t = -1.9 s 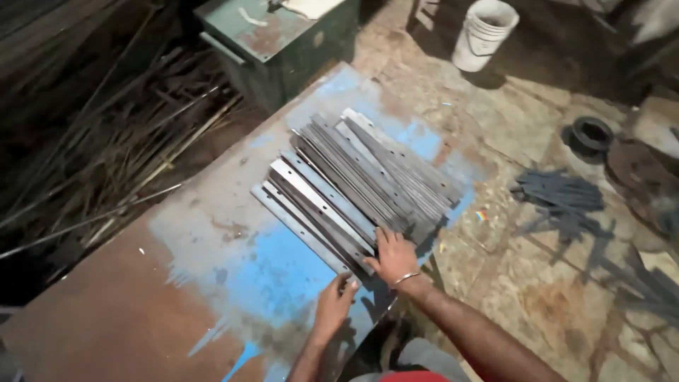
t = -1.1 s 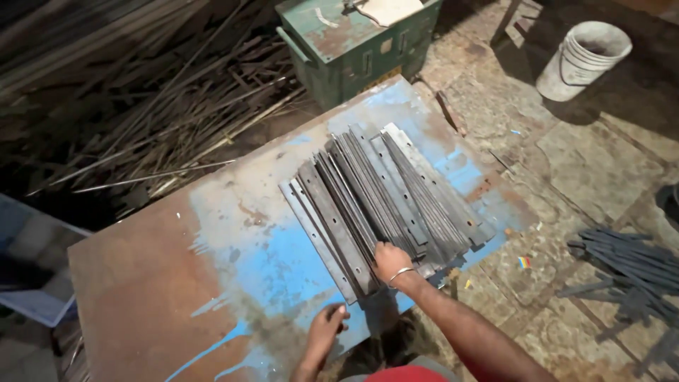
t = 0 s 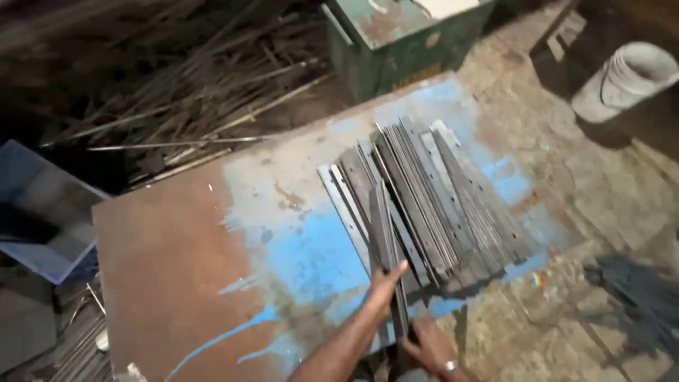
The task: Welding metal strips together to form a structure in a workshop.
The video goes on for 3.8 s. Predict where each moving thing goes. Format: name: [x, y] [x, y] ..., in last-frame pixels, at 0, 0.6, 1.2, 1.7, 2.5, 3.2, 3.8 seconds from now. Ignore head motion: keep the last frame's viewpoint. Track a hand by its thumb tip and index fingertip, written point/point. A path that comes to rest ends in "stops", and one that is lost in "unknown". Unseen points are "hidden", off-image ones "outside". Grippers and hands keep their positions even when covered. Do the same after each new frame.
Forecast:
stack of grey metal strips: [388, 255] [297, 306] [299, 311] [303, 316] stops
left hand: [401, 266]/[398, 271] [313, 301]/[322, 313] [310, 323]/[301, 301] [306, 324]/[299, 301] [305, 323]/[299, 301] stops
right hand: [401, 342]/[412, 325] [372, 320]/[372, 312] [383, 327]/[383, 315] [423, 251]/[438, 238] [434, 245]/[447, 238] [436, 244]/[464, 229] [439, 243]/[465, 226]

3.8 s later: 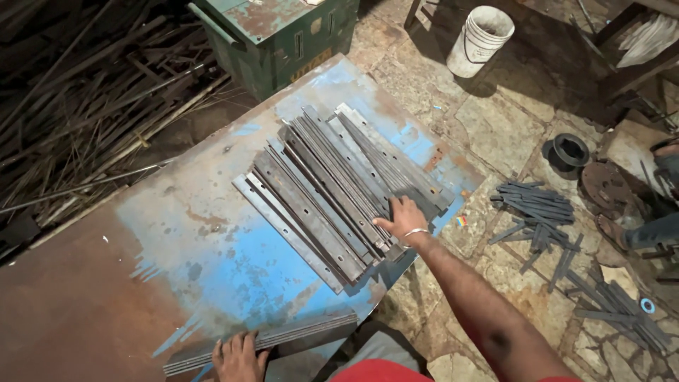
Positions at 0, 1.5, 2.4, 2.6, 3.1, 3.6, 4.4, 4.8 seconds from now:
small bunch of grey metal strips: [348, 164] [358, 163] [358, 180] [366, 200] [364, 228] [362, 229] [316, 258] [268, 319]
left hand: [268, 352]/[254, 328] [267, 351]/[251, 329] [266, 351]/[253, 327] [267, 351]/[254, 326] [267, 353]/[254, 327] [268, 350]/[255, 326] [272, 349]/[256, 333] [272, 349]/[238, 320]
right hand: [375, 221]/[393, 198] [386, 207]/[402, 204] [385, 233]/[396, 228] [384, 269]/[391, 265] [349, 294]/[354, 295] [351, 238]/[369, 233] [319, 266]/[327, 256] [286, 318]/[287, 307]

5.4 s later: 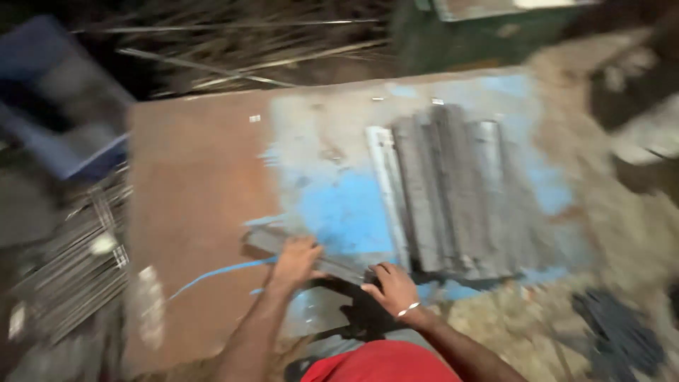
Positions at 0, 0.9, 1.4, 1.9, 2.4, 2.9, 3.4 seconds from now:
small bunch of grey metal strips: hidden hidden hidden [469, 175] [478, 176] [476, 177] [454, 196]
left hand: [326, 277]/[322, 251] [334, 271]/[324, 246] [333, 271]/[324, 247] [333, 271]/[324, 246] [329, 272]/[323, 246] [330, 272]/[323, 247] [335, 273]/[330, 238]
right hand: [365, 290]/[372, 268] [463, 230]/[475, 226] [473, 223]/[486, 227] [475, 225]/[483, 220] [480, 223]/[498, 225] [473, 214]/[492, 217] [453, 247]/[469, 252]

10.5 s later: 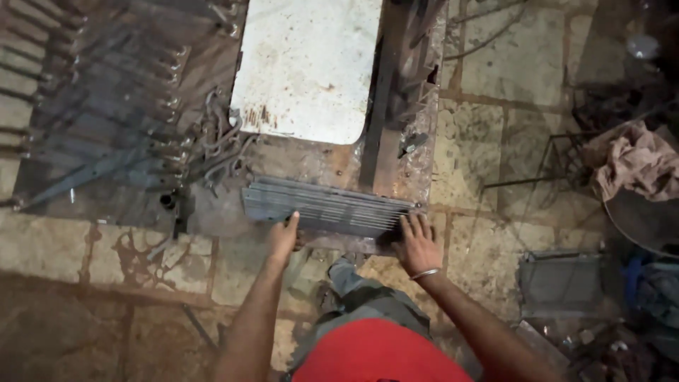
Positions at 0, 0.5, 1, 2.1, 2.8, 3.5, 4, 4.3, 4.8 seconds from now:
stack of grey metal strips: [327, 209] [325, 217] [324, 212] [307, 213] [325, 208] [326, 213] [321, 201] stops
single flat metal strip with holes: hidden hidden hidden hidden hidden [314, 234] [317, 230] [333, 226] [343, 141]
left hand: [297, 215]/[298, 231] [356, 231]/[357, 248] [346, 224]/[333, 234] [341, 237]/[331, 253] [349, 231]/[338, 248] [379, 238]/[373, 258] [386, 223]/[375, 243] [391, 216]/[384, 226] [414, 167]/[413, 178]
right hand: [396, 246]/[404, 218] [474, 340]/[486, 329] [505, 257]/[509, 244] [540, 196]/[539, 191] [498, 106]/[491, 102] [467, 71]/[466, 72] [448, 63]/[442, 65] [463, 56]/[453, 52] outside

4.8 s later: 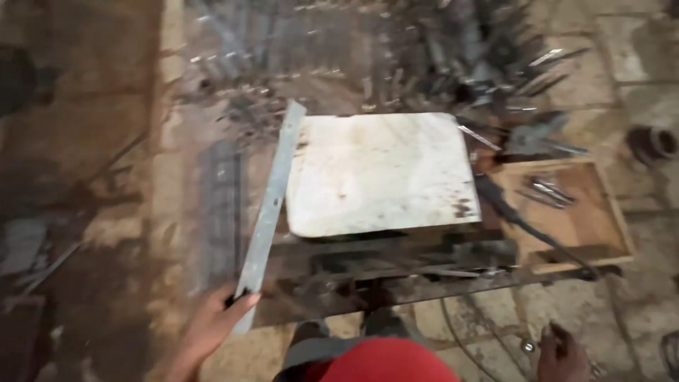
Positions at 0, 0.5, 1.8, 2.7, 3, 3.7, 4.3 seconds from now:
single flat metal strip with holes: [271, 212] [459, 246] [392, 251] [392, 254] [393, 255] [407, 254] [410, 248]
T-handle clamp screw: [451, 273] [451, 273] [451, 273] [451, 273] [451, 273] [461, 262] [428, 265]
left hand: [255, 290]/[249, 295] [406, 280]/[376, 271] [332, 251]/[326, 248] [333, 257]/[328, 255] [335, 258]/[325, 253] [379, 254]/[377, 252] [387, 258]/[386, 250]
right hand: [540, 321]/[545, 320] [544, 218]/[561, 183] [451, 244]/[451, 237] [468, 243]/[464, 243] [468, 245]/[463, 245] [500, 272]/[498, 264] [395, 321]/[403, 309]

